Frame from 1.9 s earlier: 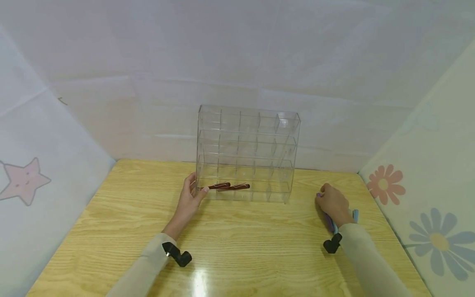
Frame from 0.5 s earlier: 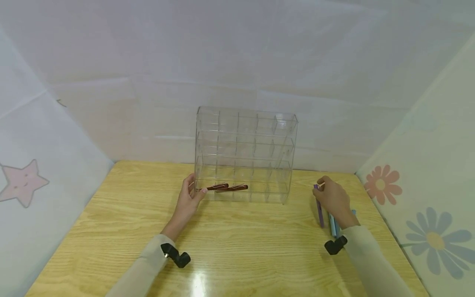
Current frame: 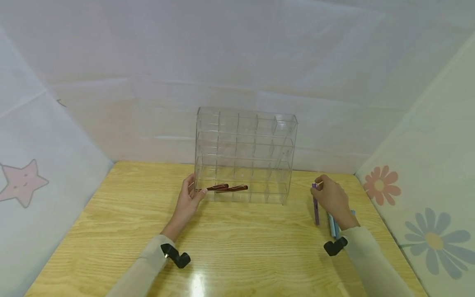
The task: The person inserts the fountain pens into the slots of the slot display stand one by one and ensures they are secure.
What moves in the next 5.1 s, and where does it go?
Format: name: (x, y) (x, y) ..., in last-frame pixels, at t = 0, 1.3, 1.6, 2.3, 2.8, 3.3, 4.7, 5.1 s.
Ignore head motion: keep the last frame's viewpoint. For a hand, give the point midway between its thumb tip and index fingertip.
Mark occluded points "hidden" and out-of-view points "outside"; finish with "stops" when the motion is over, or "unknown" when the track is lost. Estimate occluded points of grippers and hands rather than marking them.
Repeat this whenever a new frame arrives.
purple fountain pen: (315, 205) (310, 201) (310, 200) (308, 198) (303, 193) (298, 189) (272, 178) (265, 177)
right hand: (308, 185) (305, 183) (304, 184) (303, 182) (298, 178) (292, 175) (269, 167) (263, 168)

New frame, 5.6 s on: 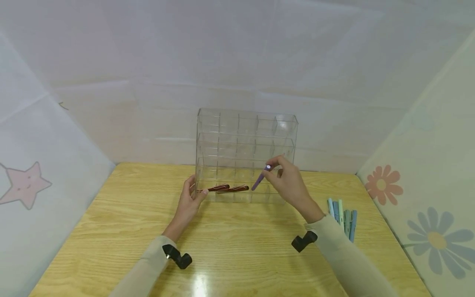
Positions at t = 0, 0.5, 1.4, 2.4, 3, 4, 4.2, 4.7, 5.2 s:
purple fountain pen: (260, 178) (258, 180) (253, 189) stops
right hand: (258, 170) (255, 173) (250, 185) (252, 190) (254, 191) (264, 182) (271, 181) (285, 180) (301, 181)

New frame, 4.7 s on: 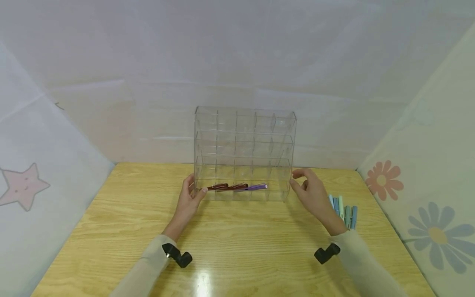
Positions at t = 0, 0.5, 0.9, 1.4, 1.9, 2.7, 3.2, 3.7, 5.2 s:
light blue fountain pen: (332, 202) (332, 202) (332, 202) (332, 202) (332, 202) (332, 202) (331, 216) (329, 214) (329, 211)
right hand: (285, 177) (301, 178) (312, 178) (321, 180) (327, 185) (325, 196) (323, 197) (317, 196) (317, 190)

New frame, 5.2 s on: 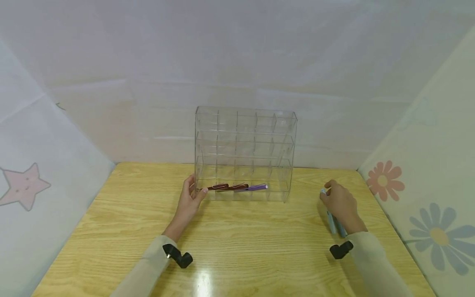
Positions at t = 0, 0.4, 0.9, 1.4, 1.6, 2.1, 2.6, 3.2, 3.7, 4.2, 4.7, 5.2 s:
light blue fountain pen: (329, 212) (326, 209) (322, 205) (315, 199) (312, 199) (304, 192) (301, 189) (296, 181) (291, 179) (284, 179) (280, 183) (276, 186)
right hand: (318, 190) (316, 187) (315, 184) (313, 182) (311, 181) (306, 180) (305, 178) (302, 172) (296, 171) (287, 173) (282, 177) (278, 182)

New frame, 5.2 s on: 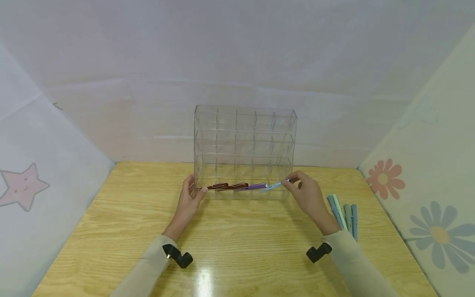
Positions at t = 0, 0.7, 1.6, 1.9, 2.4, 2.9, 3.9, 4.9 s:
right hand: (278, 181) (275, 186) (279, 184) (287, 182) (300, 182) (315, 180) (326, 198) (324, 204)

